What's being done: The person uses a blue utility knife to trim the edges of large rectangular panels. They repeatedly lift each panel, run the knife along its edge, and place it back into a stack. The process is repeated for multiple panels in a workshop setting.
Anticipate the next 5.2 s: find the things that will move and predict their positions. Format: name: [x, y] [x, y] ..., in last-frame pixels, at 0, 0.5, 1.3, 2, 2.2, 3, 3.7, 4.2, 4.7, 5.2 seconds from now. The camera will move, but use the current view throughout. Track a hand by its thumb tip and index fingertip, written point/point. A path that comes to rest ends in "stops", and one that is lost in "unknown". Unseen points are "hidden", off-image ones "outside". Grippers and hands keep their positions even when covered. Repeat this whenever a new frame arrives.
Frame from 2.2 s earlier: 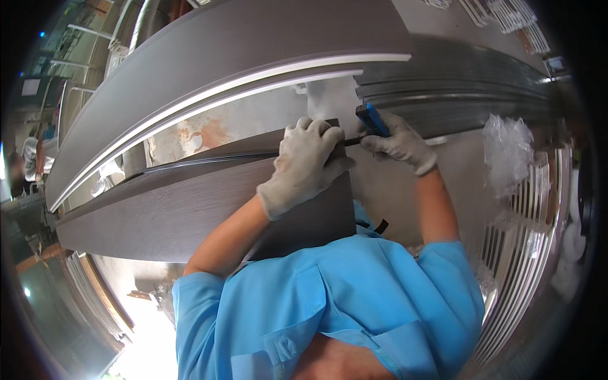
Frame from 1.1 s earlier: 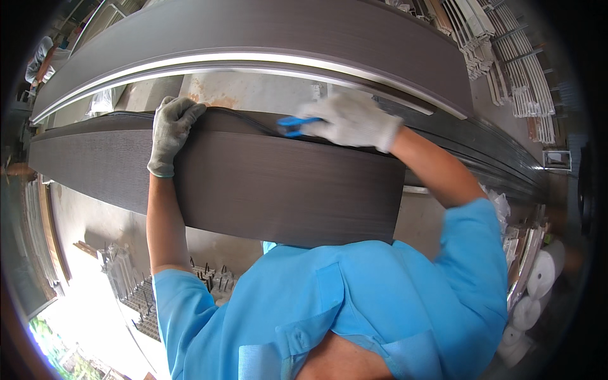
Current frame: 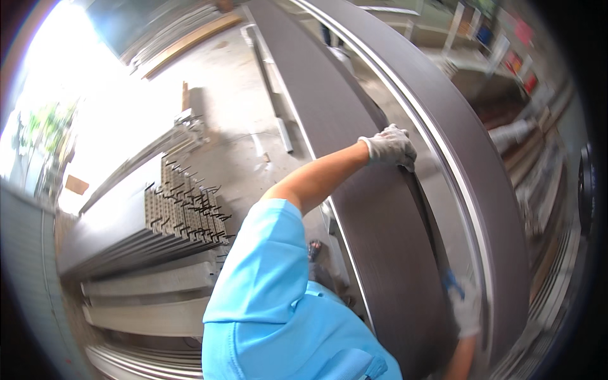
blue utility knife: [454, 285] [443, 248] [423, 193] [414, 181] [394, 145] [383, 120] [350, 80] [325, 50] [434, 155] [404, 189]
long black rubber seal strip: [415, 185] [404, 171] [393, 159] [359, 117] [357, 109] [347, 85] [329, 71] [321, 60] [342, 141] [341, 172]
left hand: [410, 170]/[406, 167] [388, 126]/[384, 125] [389, 128]/[386, 128] [333, 59]/[331, 58] [340, 62]/[335, 63] [342, 64]/[339, 65] [311, 35]/[310, 35] [312, 35]/[312, 36] [304, 33]/[306, 33] [300, 32]/[302, 31]
right hand: [452, 289]/[455, 280] [439, 253]/[443, 244] [418, 198]/[423, 195] [407, 184]/[413, 179] [388, 148]/[394, 146] [375, 117]/[381, 121] [344, 80]/[350, 80] [319, 51]/[328, 54] [412, 149]/[425, 163] [392, 176]/[403, 194]

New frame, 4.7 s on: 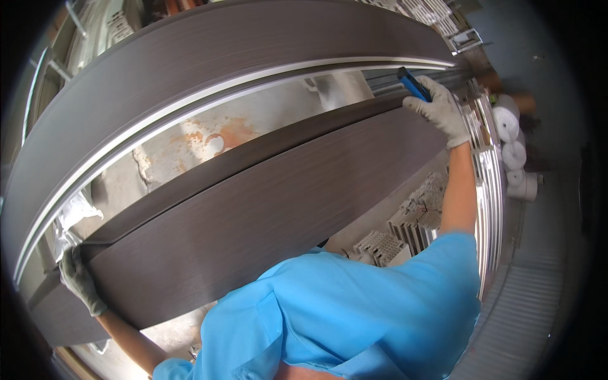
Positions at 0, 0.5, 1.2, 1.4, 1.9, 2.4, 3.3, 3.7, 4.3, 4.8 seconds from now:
blue utility knife: [414, 85] [383, 111] [367, 111] [341, 116] [349, 119] [144, 204] [96, 234] [84, 241] [141, 204] [73, 251]
long black rubber seal strip: [242, 172] [264, 172] [255, 187] [248, 191] [236, 184] [146, 216] [99, 240] [91, 248] [104, 247] [79, 260]
left hand: [72, 250]/[69, 248] [69, 257]/[65, 254] [70, 261]/[66, 258] [70, 260]/[67, 256] [72, 255]/[70, 254] [81, 237]/[80, 241] [51, 254]/[54, 257] [51, 260]/[53, 261] [54, 271]/[54, 270] [53, 266]/[55, 267]
right hand: [402, 101]/[405, 93] [372, 120]/[379, 112] [353, 122]/[359, 116] [340, 129]/[344, 118] [348, 126]/[349, 118] [152, 211]/[159, 191] [97, 245]/[100, 229] [86, 249]/[90, 233] [138, 216]/[145, 198] [77, 259]/[77, 244]

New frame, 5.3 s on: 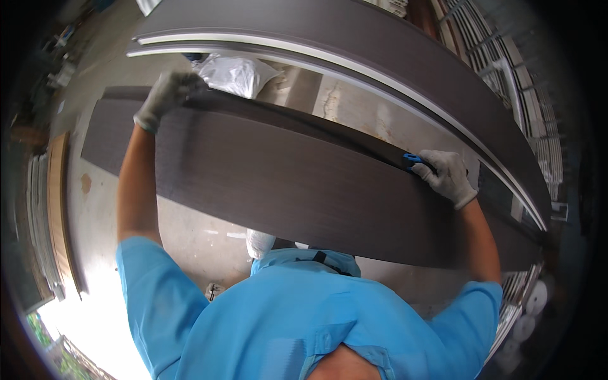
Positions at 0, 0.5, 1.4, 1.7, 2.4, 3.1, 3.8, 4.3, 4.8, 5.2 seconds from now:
blue utility knife: [418, 161] [298, 115] [326, 118] [340, 126] [303, 119] [167, 88] [135, 84] [126, 84] [122, 85] [318, 120]
long black rubber seal strip: [342, 141] [283, 128] [271, 118] [241, 104] [298, 147] [212, 106] [197, 101] [195, 101] [203, 102] [394, 167]
left hand: [206, 81]/[202, 82] [215, 87]/[211, 88] [188, 87]/[190, 85] [119, 77]/[123, 77] [105, 96]/[108, 98] [115, 87]/[120, 91] [117, 96]/[124, 93] [119, 96]/[125, 93] [115, 93]/[119, 92] [113, 97]/[119, 96]
right hand: [414, 168]/[418, 160] [304, 127]/[320, 122] [319, 125]/[332, 120] [334, 132]/[353, 131] [297, 129]/[312, 121] [160, 95]/[178, 87] [127, 93]/[142, 82] [119, 91]/[132, 81] [119, 90]/[132, 79] [305, 127]/[324, 122]

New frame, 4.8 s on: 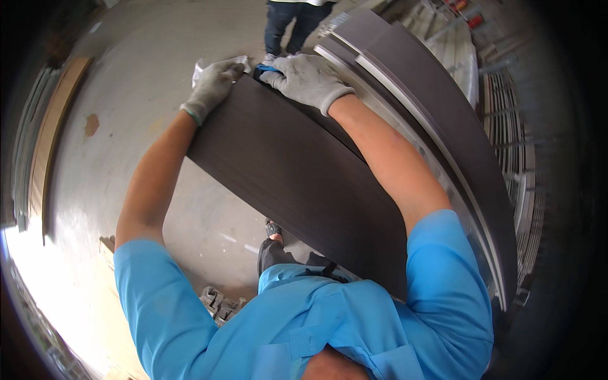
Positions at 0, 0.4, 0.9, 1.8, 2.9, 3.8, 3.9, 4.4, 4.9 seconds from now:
blue utility knife: [270, 70] [448, 235] [425, 221] [472, 289] [336, 256] [245, 146] [246, 147] [252, 128] hidden
long black rubber seal strip: [359, 159] [420, 239] [420, 239] [420, 239] [420, 239] [420, 239] [382, 175] [371, 164] [429, 210]
short black rubber strip offcut: hidden hidden hidden hidden hidden hidden hidden [218, 109] [181, 101]
left hand: [240, 66]/[237, 66] [224, 66]/[224, 67] [301, 116]/[304, 105] [423, 231]/[430, 211] [307, 247]/[311, 237] [240, 105]/[250, 92] [241, 107]/[251, 101] [217, 107]/[214, 118] [153, 72]/[163, 91]
right hand: [269, 76]/[285, 72] [442, 238]/[447, 235] [420, 233]/[427, 226] [471, 283]/[473, 286] [350, 279]/[364, 254] [235, 189]/[235, 188] [231, 185]/[237, 180] [240, 143]/[260, 132] [261, 204]/[271, 207]

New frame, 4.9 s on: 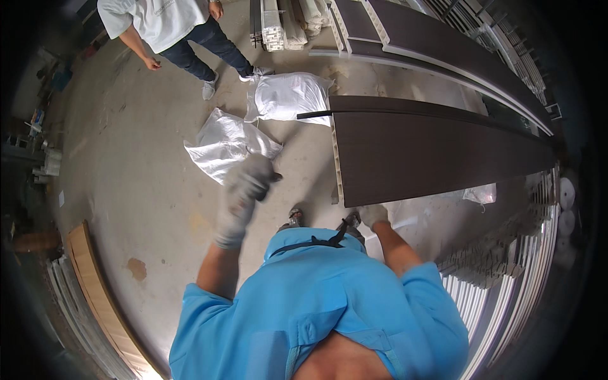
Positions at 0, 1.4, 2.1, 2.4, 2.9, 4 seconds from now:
blue utility knife: hidden [414, 294] [456, 271] [474, 259] [510, 251] [525, 91]
short black rubber strip offcut: [274, 178] [511, 84] hidden hidden hidden [455, 103]
right hand: [357, 202]/[363, 199] [406, 294]/[404, 296] [452, 273]/[449, 275] [471, 260]/[466, 261] [505, 254]/[504, 253] [518, 93]/[518, 86]

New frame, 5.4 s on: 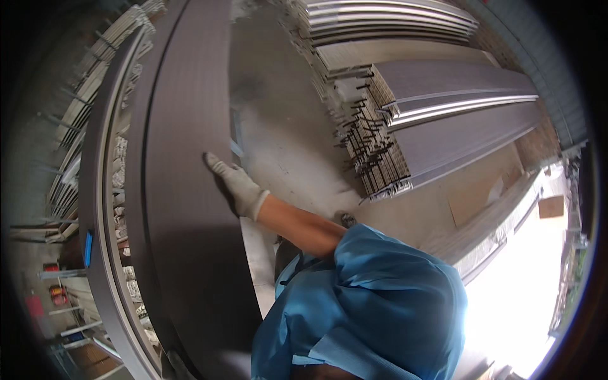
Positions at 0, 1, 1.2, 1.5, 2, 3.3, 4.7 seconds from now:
long dark brown wood-grain panel: [190, 190] [416, 176] [448, 153] [476, 140] [496, 131] [499, 129] [464, 159]
long black rubber seal strip: [144, 185] [435, 182] [475, 143] [499, 127] [513, 117] [505, 114] [465, 136]
left hand: [170, 349]/[167, 345] [381, 339]/[376, 349] [436, 292]/[431, 306] [484, 228]/[473, 235] [493, 147]/[482, 145] [495, 111]/[488, 116] [443, 198]/[436, 191]
right hand: [207, 152]/[210, 164] [472, 160]/[441, 164] [495, 150]/[466, 152] [515, 142]/[492, 145] [527, 141]/[513, 139] [520, 132]/[513, 137] [521, 131]/[514, 134]

